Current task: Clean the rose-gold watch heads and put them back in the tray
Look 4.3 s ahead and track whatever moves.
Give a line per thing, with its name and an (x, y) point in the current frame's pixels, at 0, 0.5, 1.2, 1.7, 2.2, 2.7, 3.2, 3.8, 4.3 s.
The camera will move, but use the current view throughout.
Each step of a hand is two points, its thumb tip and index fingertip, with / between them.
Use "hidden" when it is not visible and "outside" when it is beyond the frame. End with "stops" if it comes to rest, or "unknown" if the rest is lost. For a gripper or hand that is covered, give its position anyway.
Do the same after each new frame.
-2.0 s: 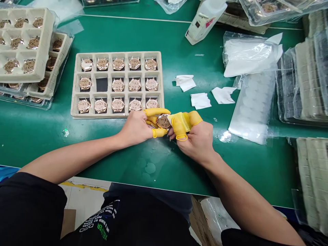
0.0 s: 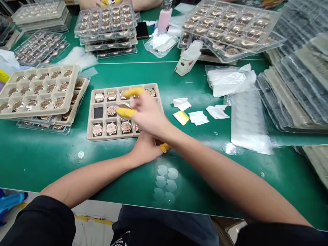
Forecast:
rose-gold watch head: (143, 127) (172, 137) (170, 137) (168, 136) (169, 138) (166, 138) (168, 138) (173, 141) (176, 147)
small white wipe: (182, 104) (182, 104) (188, 113) (174, 135) (168, 135) (167, 136) (169, 135) (190, 126) (190, 126)
clear sheet of round protective films: (167, 179) (170, 178) (170, 177) (168, 175) (167, 175) (166, 175) (168, 177) (175, 178) (176, 182)
left hand: (169, 146)/(167, 140) (178, 151)/(173, 132) (176, 149)/(172, 130) (173, 150)/(172, 131) (174, 149)/(173, 132) (173, 150)/(172, 133) (173, 149)/(171, 132) (176, 151)/(175, 135) (176, 154)/(179, 141)
right hand: (121, 111)/(124, 101) (167, 144)/(164, 127) (193, 114)/(195, 111) (179, 141)/(173, 142) (178, 136)/(174, 135) (174, 138)/(171, 138) (173, 138)/(170, 137) (183, 138)/(175, 129) (183, 138)/(182, 139)

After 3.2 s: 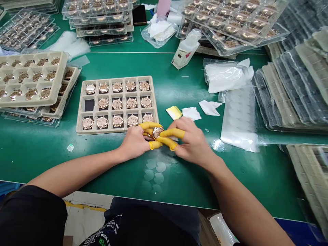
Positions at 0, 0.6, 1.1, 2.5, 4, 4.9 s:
rose-gold watch head: (157, 133) (161, 137) (163, 143) (158, 133) (160, 134) (159, 132)
yellow and white cleaning pad: (174, 112) (174, 112) (174, 112) (174, 112) (174, 112) (172, 132)
small white wipe: (158, 131) (180, 122) stops
clear sheet of round protective films: (155, 171) (161, 172) (161, 176) (163, 171) (162, 170) (161, 169)
left hand: (162, 145)/(162, 127) (164, 147)/(164, 131) (164, 150)/(167, 137) (165, 146)/(162, 128) stops
right hand: (162, 133)/(159, 133) (171, 134)/(165, 125) (172, 134)/(171, 135) (165, 136)/(163, 134) (156, 135)/(160, 136) (175, 128)/(168, 129)

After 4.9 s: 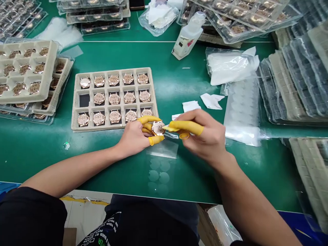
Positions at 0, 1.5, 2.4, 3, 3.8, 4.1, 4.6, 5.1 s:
rose-gold watch head: (158, 128) (158, 129) (124, 82) (83, 101) stops
rose-gold watch head: (85, 83) (85, 83) (85, 83) (86, 87) (159, 131) (158, 128) stops
yellow and white cleaning pad: (172, 128) (172, 124) (172, 104) (171, 93) stops
small white wipe: (177, 117) (177, 117) (177, 117) (177, 117) (177, 117) (180, 120) (162, 129) (157, 127)
clear sheet of round protective films: (160, 166) (161, 164) (156, 174) (152, 172) (158, 169) (159, 168) (159, 165) (160, 165)
left hand: (164, 141)/(161, 122) (163, 141)/(162, 122) (163, 138)/(160, 119) (160, 130)/(158, 121) (164, 144)/(162, 125) (163, 141)/(160, 123) stops
right hand: (176, 124)/(168, 124) (167, 131)/(168, 133) (124, 87)/(122, 83) (88, 91)/(88, 84) (156, 138)/(159, 121) (175, 121)/(175, 113) (164, 128)/(160, 127) (166, 127)/(162, 127)

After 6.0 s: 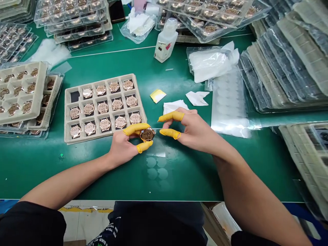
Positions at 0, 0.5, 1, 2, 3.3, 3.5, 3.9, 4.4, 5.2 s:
rose-gold watch head: (147, 135) (144, 129) (145, 133) (145, 133) (146, 132) (146, 133) (147, 134) (146, 132) (98, 89)
yellow and white cleaning pad: (158, 96) (158, 96) (158, 96) (158, 96) (167, 127) (158, 132) (159, 129) (150, 142) (159, 115)
clear sheet of round protective films: (157, 165) (155, 162) (153, 167) (151, 167) (151, 167) (150, 170) (147, 170) (147, 170) (150, 171)
left hand: (151, 144)/(149, 128) (153, 141)/(146, 123) (152, 144)/(150, 126) (151, 144)/(150, 126) (153, 143)/(150, 125) (152, 145)/(150, 126) (152, 145)/(152, 128) (153, 145)/(150, 126) (154, 143)/(149, 121)
right hand: (162, 130)/(158, 124) (166, 136)/(169, 136) (145, 134)/(149, 131) (146, 131)/(149, 131) (156, 133)/(163, 130) (154, 135)/(152, 133) (158, 133)/(155, 132) (159, 141)/(148, 144) (102, 84)/(101, 87)

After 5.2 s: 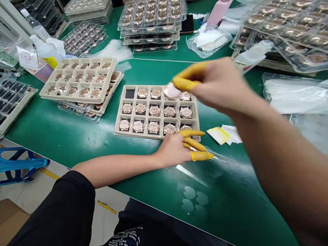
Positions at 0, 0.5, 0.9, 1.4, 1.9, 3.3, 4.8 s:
rose-gold watch head: (172, 90) (130, 92) stops
rose-gold watch head: (142, 93) (143, 94) (145, 92) (148, 88) (211, 148) (199, 150) (201, 153)
small white wipe: (229, 135) (229, 135) (229, 135) (229, 135) (229, 135) (241, 132) (270, 40)
small white wipe: (236, 133) (236, 133) (236, 133) (236, 133) (236, 133) (230, 130) (226, 117)
clear sheet of round protective films: (197, 190) (187, 187) (189, 187) (189, 191) (193, 189) (194, 179) (187, 178)
left hand: (215, 162)/(205, 135) (208, 160)/(203, 149) (204, 160)/(201, 151) (206, 161)/(204, 150) (218, 159)/(209, 149) (206, 164)/(207, 144) (206, 164)/(211, 148)
right hand: (175, 86)/(171, 88) (140, 93)/(145, 91) unknown

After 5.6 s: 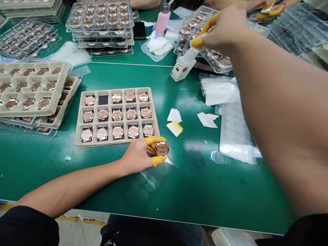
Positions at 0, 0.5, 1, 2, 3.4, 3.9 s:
rose-gold watch head: (162, 148) (159, 145) (158, 145) (160, 141) (164, 148) (161, 144)
small white wipe: (196, 45) (166, 145) (165, 145) (185, 132) stops
clear sheet of round protective films: (150, 178) (153, 174) (154, 174) (158, 171) (171, 173) (168, 173)
left hand: (164, 159)/(166, 143) (165, 158)/(164, 138) (164, 159)/(164, 139) (165, 154)/(162, 135) (167, 162)/(167, 141) (165, 157)/(165, 137)
right hand: (192, 42)/(201, 40) (164, 146)/(163, 146) (165, 145)/(164, 144) (177, 142)/(175, 130) (173, 139)/(172, 141) (171, 146)/(170, 145)

